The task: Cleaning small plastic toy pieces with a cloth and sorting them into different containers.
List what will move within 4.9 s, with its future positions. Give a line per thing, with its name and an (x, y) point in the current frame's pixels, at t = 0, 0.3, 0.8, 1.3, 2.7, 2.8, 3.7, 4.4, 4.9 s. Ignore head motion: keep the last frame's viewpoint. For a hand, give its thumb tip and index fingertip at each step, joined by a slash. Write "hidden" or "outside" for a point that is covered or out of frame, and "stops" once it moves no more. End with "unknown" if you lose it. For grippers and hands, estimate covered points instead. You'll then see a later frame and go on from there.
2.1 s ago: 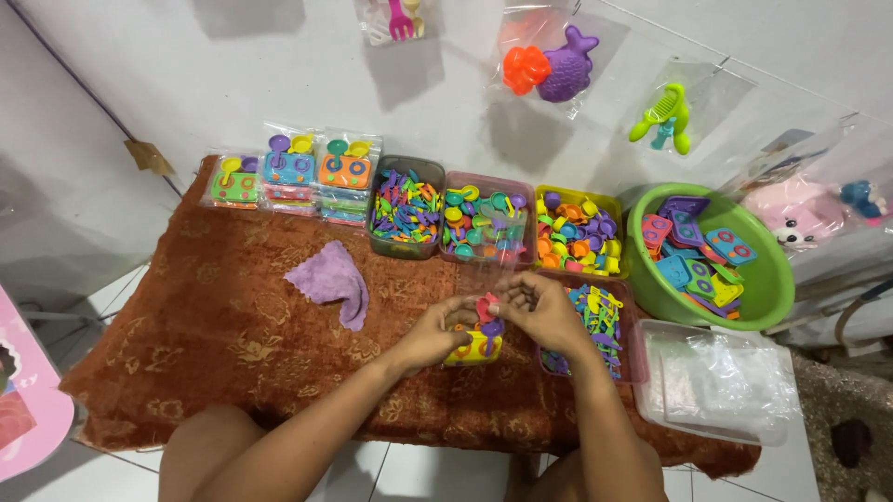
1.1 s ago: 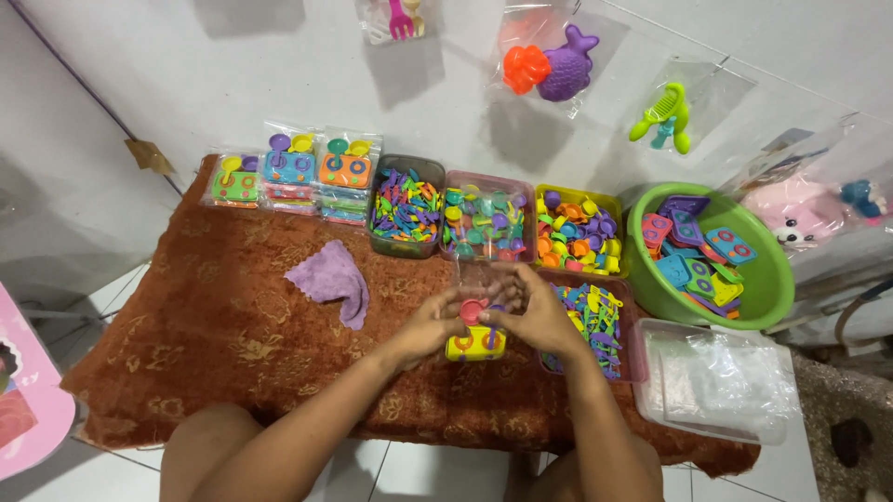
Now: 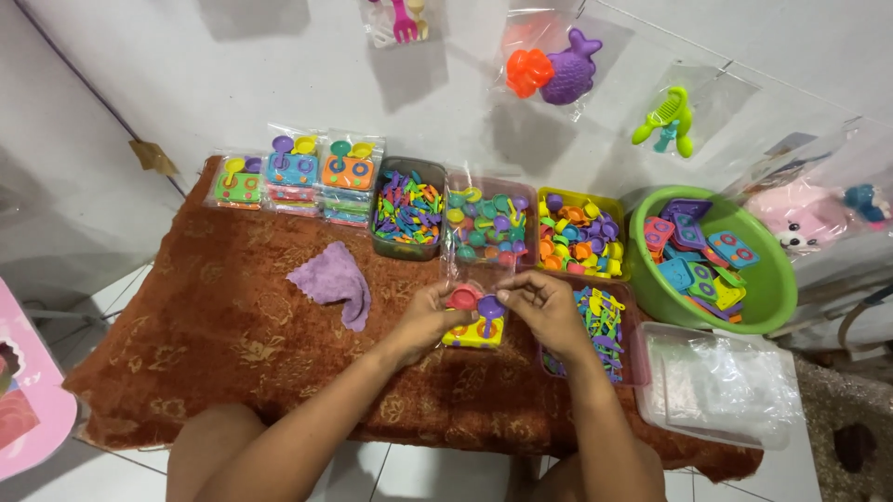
bagged yellow toy stove set: (474, 318) (475, 317) (473, 314) (471, 312) (471, 294) (470, 291) (482, 306) (476, 286) (367, 198)
left hand: (476, 321)/(475, 292) (483, 317)/(476, 294) (480, 305)/(480, 295) (472, 290)/(476, 285) (454, 279)/(453, 260) (452, 275)/(454, 261) (475, 309)/(474, 274) (463, 295)/(455, 269) (354, 212)/(348, 198)
right hand: (500, 295)/(501, 281) (499, 288)/(500, 277) (502, 288)/(504, 279) (503, 285)/(503, 275) (505, 283)/(508, 274) (506, 284)/(508, 275) (522, 272)/(532, 252) (493, 296)/(510, 256) (504, 289)/(515, 247)

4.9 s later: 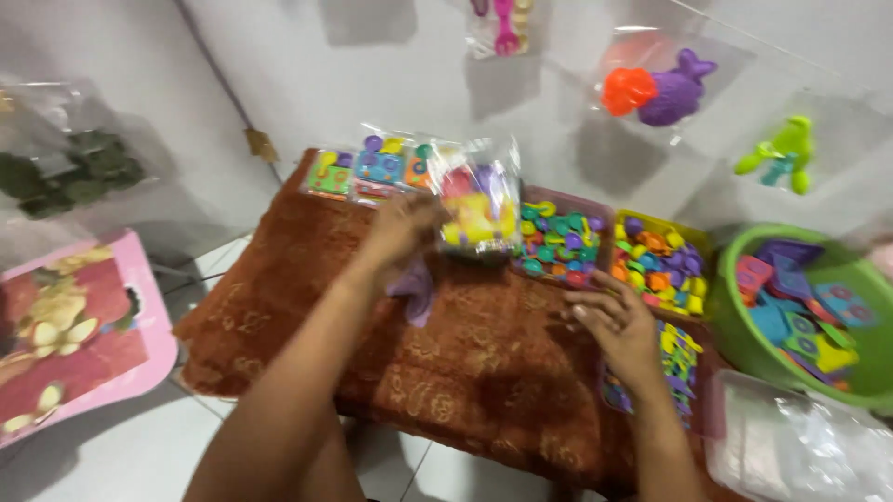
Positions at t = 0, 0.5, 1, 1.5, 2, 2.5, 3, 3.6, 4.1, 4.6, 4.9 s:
bagged yellow toy stove set: (477, 202) (270, 135) (310, 144) (319, 148) (331, 147) stops
purple cloth: (414, 287) (414, 287) (414, 287) (414, 287) (431, 283) (577, 285) (546, 296) (516, 361) (488, 349) (488, 288) (513, 277)
blue toy stove with red burners: (846, 304) (846, 304) (846, 304) (846, 304) (846, 304) (846, 304) (846, 304) (846, 304) outside outside (677, 215)
left hand: (447, 216)/(442, 203) (255, 140)/(248, 140) (296, 144)/(295, 143) (305, 154)/(298, 138) (421, 239)/(409, 218) (568, 282)/(571, 273) (550, 271)/(587, 286) (532, 356)/(544, 346) (499, 326)/(505, 328) (504, 307)/(502, 320) (508, 262)/(530, 280)
right hand: (580, 313)/(597, 272) (571, 327)/(583, 289) (548, 356)/(557, 318) (527, 360)/(534, 318) (549, 349)/(554, 321) (599, 316)/(582, 302) (557, 326)/(548, 302) (868, 297)/(857, 297) (868, 310)/(870, 309) (835, 281)/(829, 254) (652, 283)/(662, 257)

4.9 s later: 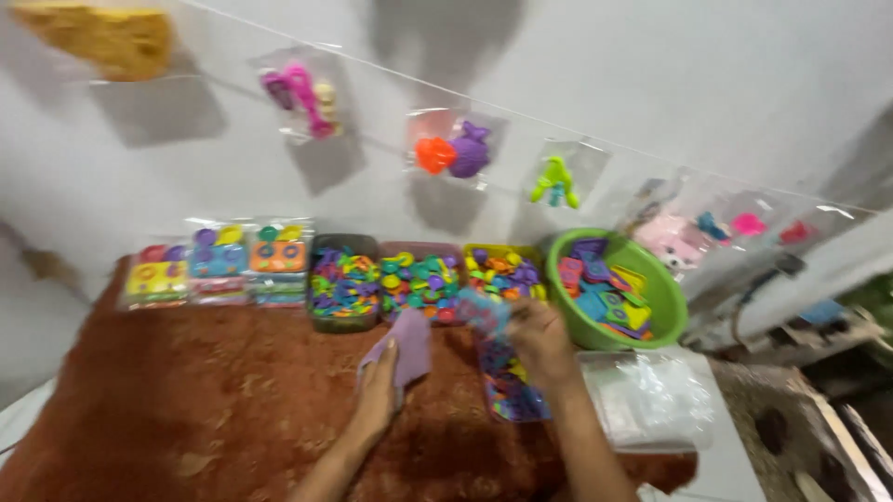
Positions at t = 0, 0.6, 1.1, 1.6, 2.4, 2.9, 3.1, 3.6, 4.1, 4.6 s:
purple cloth: (405, 349) (386, 358) (407, 372) (399, 351) (394, 362) (412, 366) (451, 358) (433, 349) stops
blue toy stove with red burners: (484, 312) (367, 366) (423, 348) (386, 392) (367, 386) (362, 392) (377, 383) (373, 386) (371, 373) (367, 368)
left hand: (387, 348)/(414, 357) (371, 352)/(397, 338) (394, 366)/(415, 356) (376, 355)/(404, 358) (400, 368)/(403, 369) (426, 359)/(401, 388) (420, 368)/(367, 330) (424, 400)/(415, 345) (399, 367)/(405, 341) (390, 361)/(398, 332)
right hand: (512, 334)/(513, 309) (388, 394)/(398, 367) (421, 369)/(446, 326) (396, 419)/(400, 362) (391, 410)/(419, 331) (422, 362)/(426, 382) (431, 359)/(443, 363) (438, 362)/(426, 374) (427, 375)/(419, 388) (425, 373)/(421, 387)

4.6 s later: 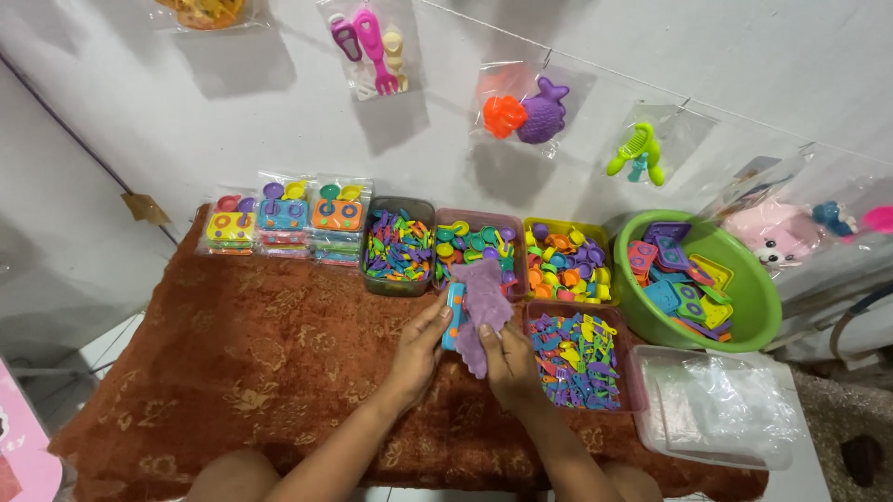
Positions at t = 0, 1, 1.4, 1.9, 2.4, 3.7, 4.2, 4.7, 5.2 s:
purple cloth: (483, 305) (477, 303) (469, 297) (461, 301) (467, 303) (488, 290) (483, 297) stops
blue toy stove with red burners: (453, 317) (450, 315) (442, 314) (442, 332) (449, 336) (468, 322) (468, 323) (456, 320) (467, 333)
left hand: (450, 316)/(457, 288) (445, 309)/(452, 288) (434, 306)/(446, 282) (435, 304)/(469, 299) (449, 321)/(464, 293) (477, 332)/(461, 289) (467, 318)/(464, 298) (445, 302)/(460, 309) (467, 316)/(466, 299)
right hand: (485, 331)/(480, 345) (467, 335)/(486, 356) (468, 340)/(462, 332) (455, 344)/(452, 334) (463, 343)/(457, 341) (481, 333)/(486, 355) (486, 331)/(489, 352) (486, 340)/(494, 362) (487, 336)/(498, 359)

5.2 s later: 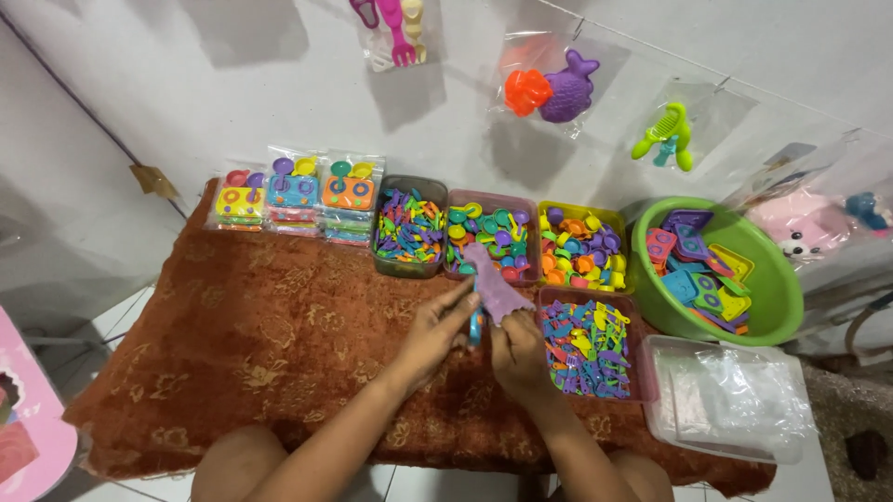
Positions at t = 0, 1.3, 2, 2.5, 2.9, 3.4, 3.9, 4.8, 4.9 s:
left hand: (476, 300)/(475, 283) (460, 292)/(462, 279) (484, 309)/(480, 283) (485, 334)/(468, 279) (475, 330)/(483, 284) (493, 348)/(476, 272) (473, 304)/(477, 274) stops
right hand: (496, 321)/(506, 345) (492, 328)/(498, 349) (499, 318)/(507, 342) (495, 320)/(504, 348) (483, 309)/(495, 339) (503, 305)/(496, 339) (487, 312)/(493, 346) stops

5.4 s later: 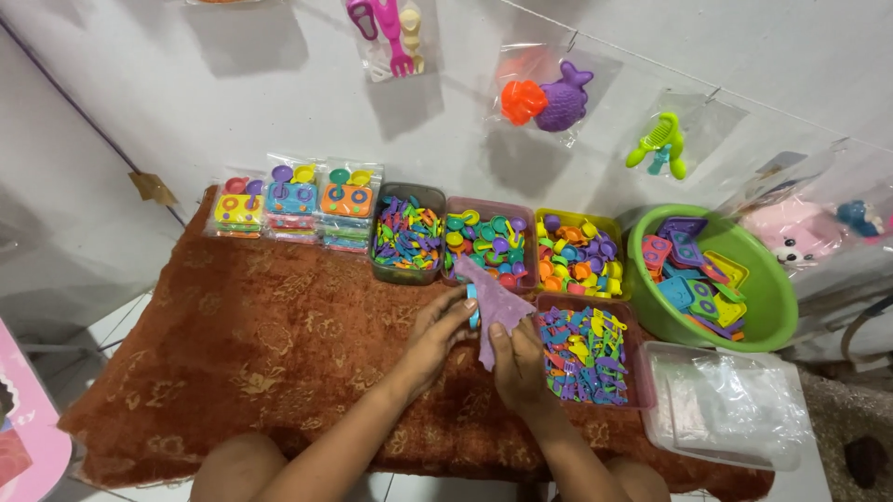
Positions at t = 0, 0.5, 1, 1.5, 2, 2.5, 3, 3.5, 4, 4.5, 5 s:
purple cloth: (495, 303) (488, 301) (476, 304) (497, 297) (481, 301) (493, 295) (487, 301) (495, 296) (488, 293) (493, 294) (478, 302)
blue toy stove with red burners: (473, 307) (459, 300) (442, 288) (468, 305) (438, 282) (462, 305) (464, 315) (470, 302) (466, 309) (458, 296) (440, 287)
left hand: (474, 302)/(473, 289) (445, 291)/(465, 283) (431, 287)/(451, 281) (458, 301)/(474, 291) (414, 275)/(439, 263) (444, 300)/(466, 287) (462, 303)/(485, 291) (483, 314)/(467, 279) (458, 310)/(461, 274) (434, 287)/(456, 267) (421, 287)/(433, 277)
right hand: (495, 325)/(504, 361) (486, 329)/(489, 345) (467, 346)/(466, 355) (485, 316)/(496, 352) (475, 332)/(473, 329) (486, 315)/(495, 345) (486, 336)/(485, 352) (494, 315)/(490, 340) (490, 308)/(493, 345) (488, 308)/(497, 344) (474, 335)/(477, 350)

